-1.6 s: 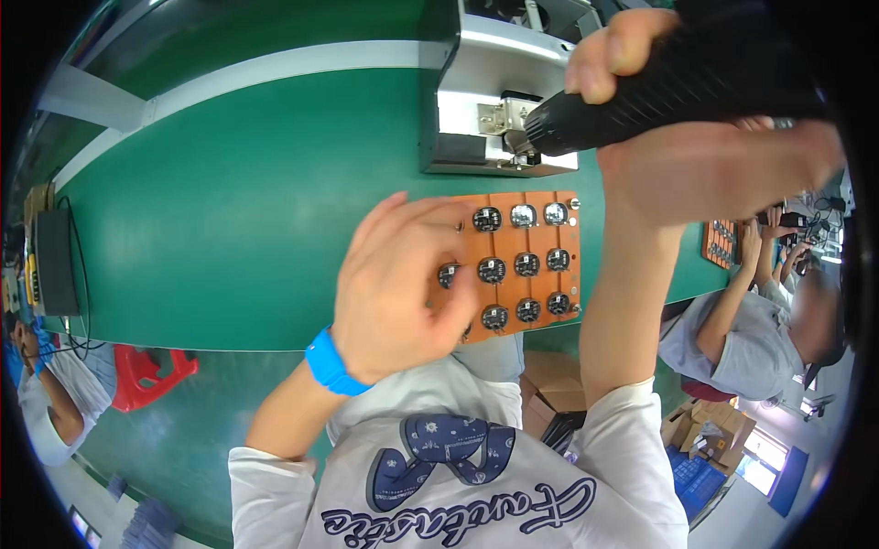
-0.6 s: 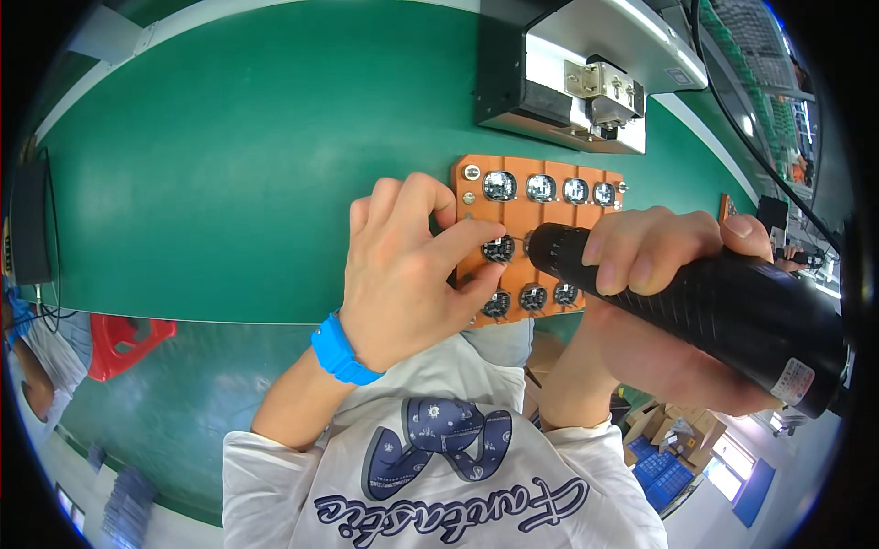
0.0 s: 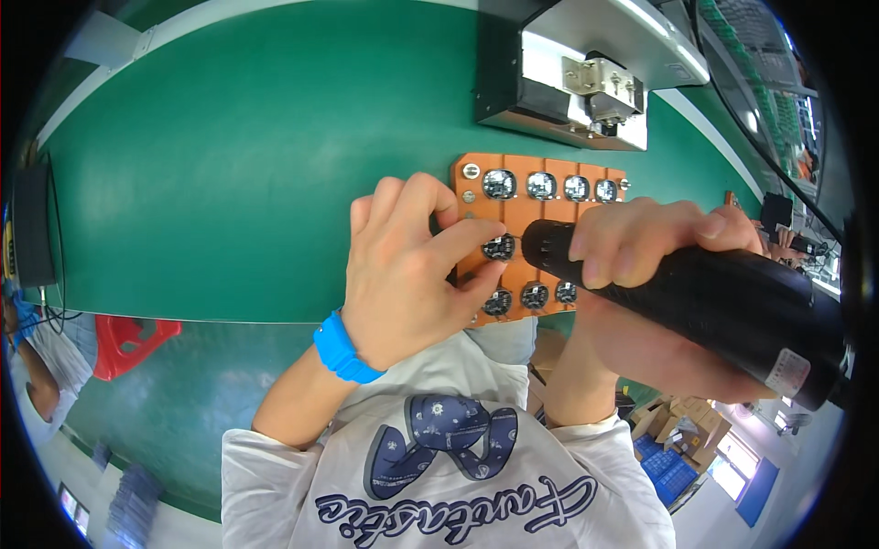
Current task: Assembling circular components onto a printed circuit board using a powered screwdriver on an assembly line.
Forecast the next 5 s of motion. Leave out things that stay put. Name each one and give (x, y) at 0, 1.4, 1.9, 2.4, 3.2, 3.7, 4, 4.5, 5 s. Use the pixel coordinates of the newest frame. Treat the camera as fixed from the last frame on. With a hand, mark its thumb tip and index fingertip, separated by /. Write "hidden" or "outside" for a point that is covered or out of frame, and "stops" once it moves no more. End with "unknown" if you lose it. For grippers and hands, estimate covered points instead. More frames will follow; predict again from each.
black electric screwdriver: (683, 291) (661, 316) (655, 330) (764, 202) (716, 294) (711, 286) (714, 292) (773, 118) (732, 328)
left hand: (480, 268)/(492, 232) (464, 271)/(490, 234) (467, 277)/(493, 234) (476, 270)/(491, 241) (515, 269)/(531, 236) (513, 268)/(530, 234) (514, 267)/(531, 233) (509, 269)/(526, 236) (510, 266)/(528, 240)
right hand: (750, 424)/(722, 207) (732, 452)/(728, 233) (699, 479)/(692, 260) unknown

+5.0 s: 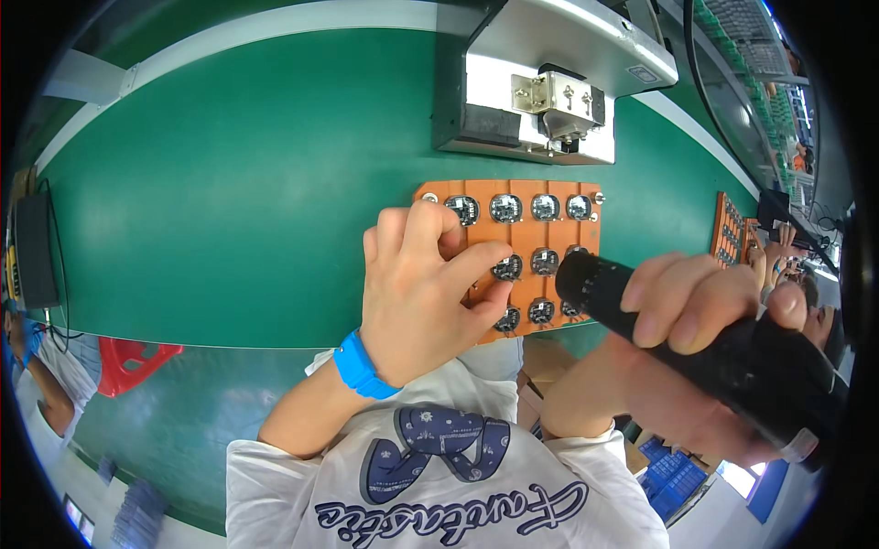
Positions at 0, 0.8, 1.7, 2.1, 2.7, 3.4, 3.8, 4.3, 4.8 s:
black electric screwdriver: (700, 346) (699, 331) (662, 338) (662, 347) (740, 164) (734, 309) (708, 305) (704, 296) (751, 200)
left hand: (486, 285)/(500, 260) (489, 287)/(503, 257) (490, 290)/(501, 263) (485, 289)/(501, 260) (501, 299)/(516, 261) (518, 296)/(535, 256) (525, 287)/(535, 260) (524, 285)/(531, 258) (527, 286)/(535, 264)
right hand: (753, 484)/(801, 289) (776, 450)/(780, 225) (721, 460)/(698, 270) (715, 466)/(694, 275) unknown

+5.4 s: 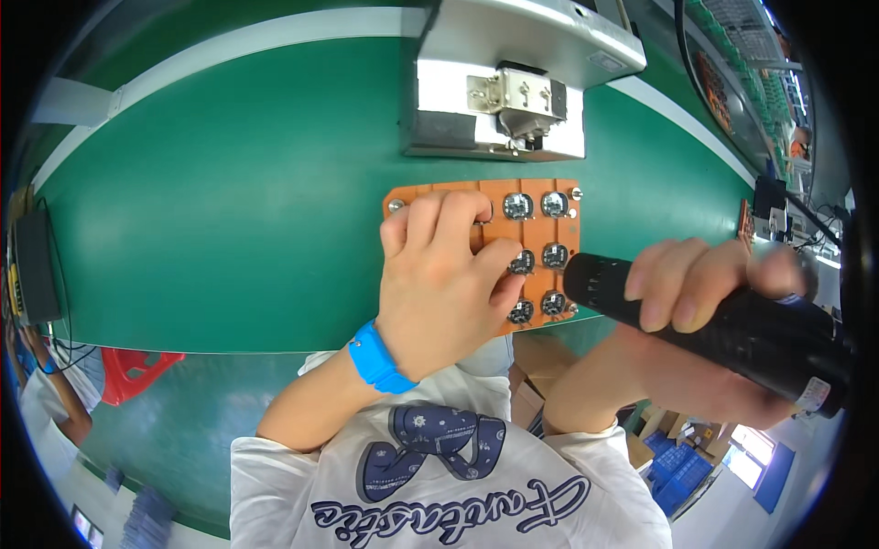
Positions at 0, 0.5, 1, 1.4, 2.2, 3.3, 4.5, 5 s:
black electric screwdriver: (710, 323) (676, 310) (695, 310) (702, 317) (695, 326) (669, 321) (708, 145) (713, 307)
left hand: (504, 282)/(510, 260) (498, 283)/(510, 255) (505, 285)/(517, 261) (509, 287)/(514, 277) (512, 290)/(522, 271) (499, 288)/(519, 261) (507, 288)/(521, 262) (525, 288)/(544, 256)
right hand: (777, 441)/(779, 258) (755, 405)/(709, 227) (783, 394)/(763, 247) (786, 401)/(775, 255) (776, 409)/(769, 279) (734, 429)/(708, 254) unknown

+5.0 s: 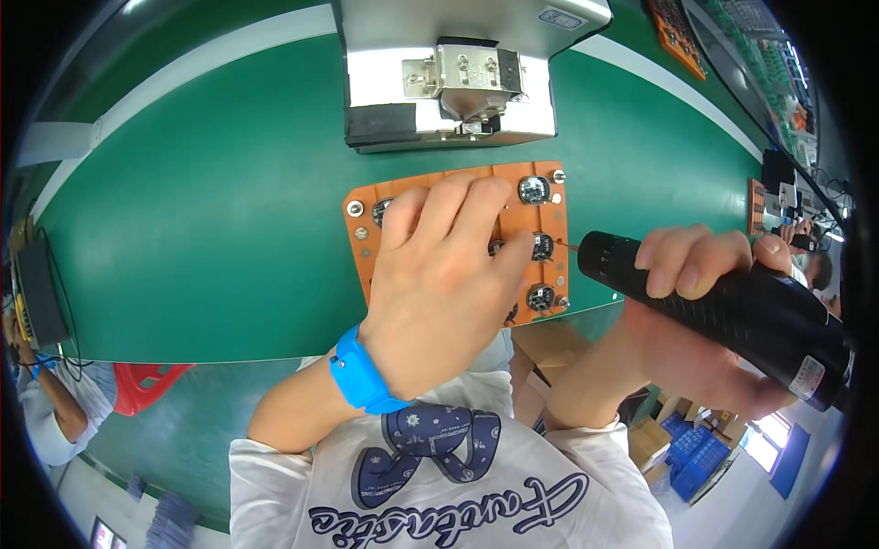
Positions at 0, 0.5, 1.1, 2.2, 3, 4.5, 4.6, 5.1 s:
black electric screwdriver: (717, 302) (700, 278) (718, 283) (711, 327) (690, 329) (703, 361) (700, 359) (690, 351)
left hand: (506, 281)/(523, 246) (515, 274)/(527, 241) (521, 270)/(523, 243) (519, 267)/(527, 246) (521, 266)/(523, 246) (528, 320)/(527, 303) stops
right hand: (788, 417)/(774, 222) (786, 392)/(742, 186) (791, 412)/(746, 191) (764, 456)/(767, 274) (737, 452)/(714, 263) (751, 443)/(758, 317) (748, 440)/(750, 312) (737, 440)/(727, 299)

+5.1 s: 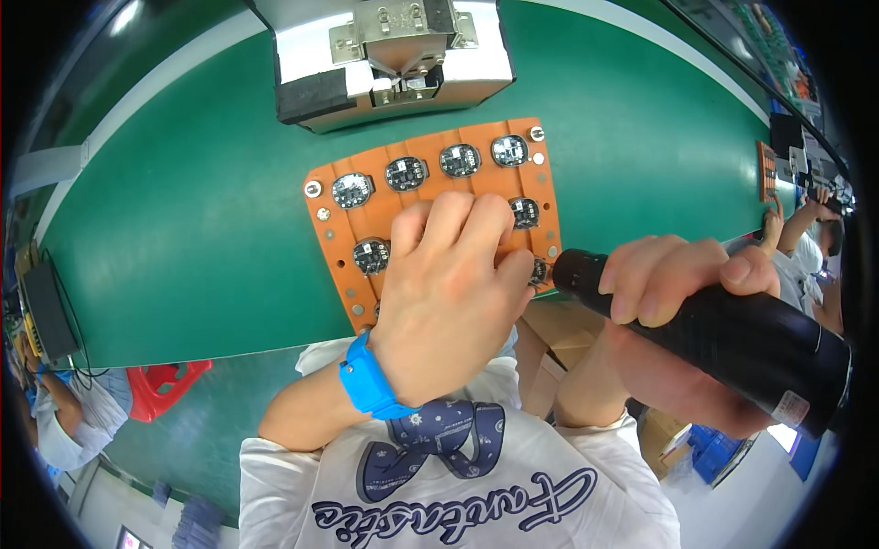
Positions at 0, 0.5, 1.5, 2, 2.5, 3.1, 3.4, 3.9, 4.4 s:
black electric screwdriver: (703, 327) (744, 326) (725, 379) (690, 365) (679, 377) (769, 221) outside (700, 341) (703, 257)
orange fixture tray with round circuit components: (437, 228) (437, 228) (437, 228) (437, 228) (437, 228) (434, 232) (415, 242) (422, 232) (432, 234)
left hand: (513, 291)/(506, 278) (509, 293)/(510, 271) (506, 289)/(514, 266) (505, 293)/(506, 271) (497, 284)/(514, 265) (513, 294)/(514, 265) (467, 346)/(458, 278) (469, 317)/(471, 269) (471, 306)/(475, 277)
right hand: (761, 440)/(745, 257) (805, 423)/(787, 234) (754, 494)/(802, 347) (737, 474)/(756, 304) (699, 499)/(707, 329) unknown

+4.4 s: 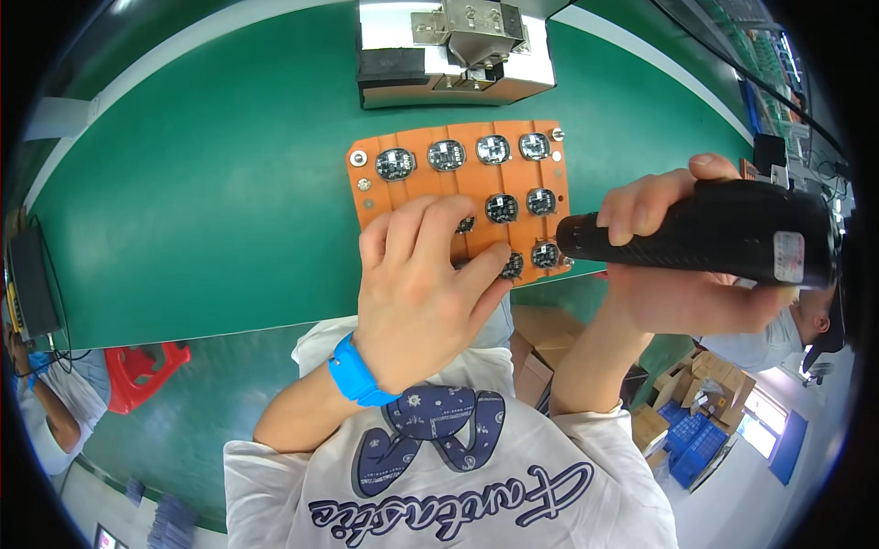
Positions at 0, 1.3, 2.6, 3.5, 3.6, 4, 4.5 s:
black electric screwdriver: (700, 236) (699, 309) (670, 324) outside outside (695, 357) (660, 320)
left hand: (489, 288)/(497, 259) (507, 284)/(514, 270) (491, 282)/(487, 258) (472, 284)/(505, 241) (466, 287)/(498, 234) (465, 299)/(497, 241) (472, 291)/(490, 254)
right hand: (790, 303)/(703, 151) (797, 396)/(785, 246) (712, 464)/(690, 238) unknown

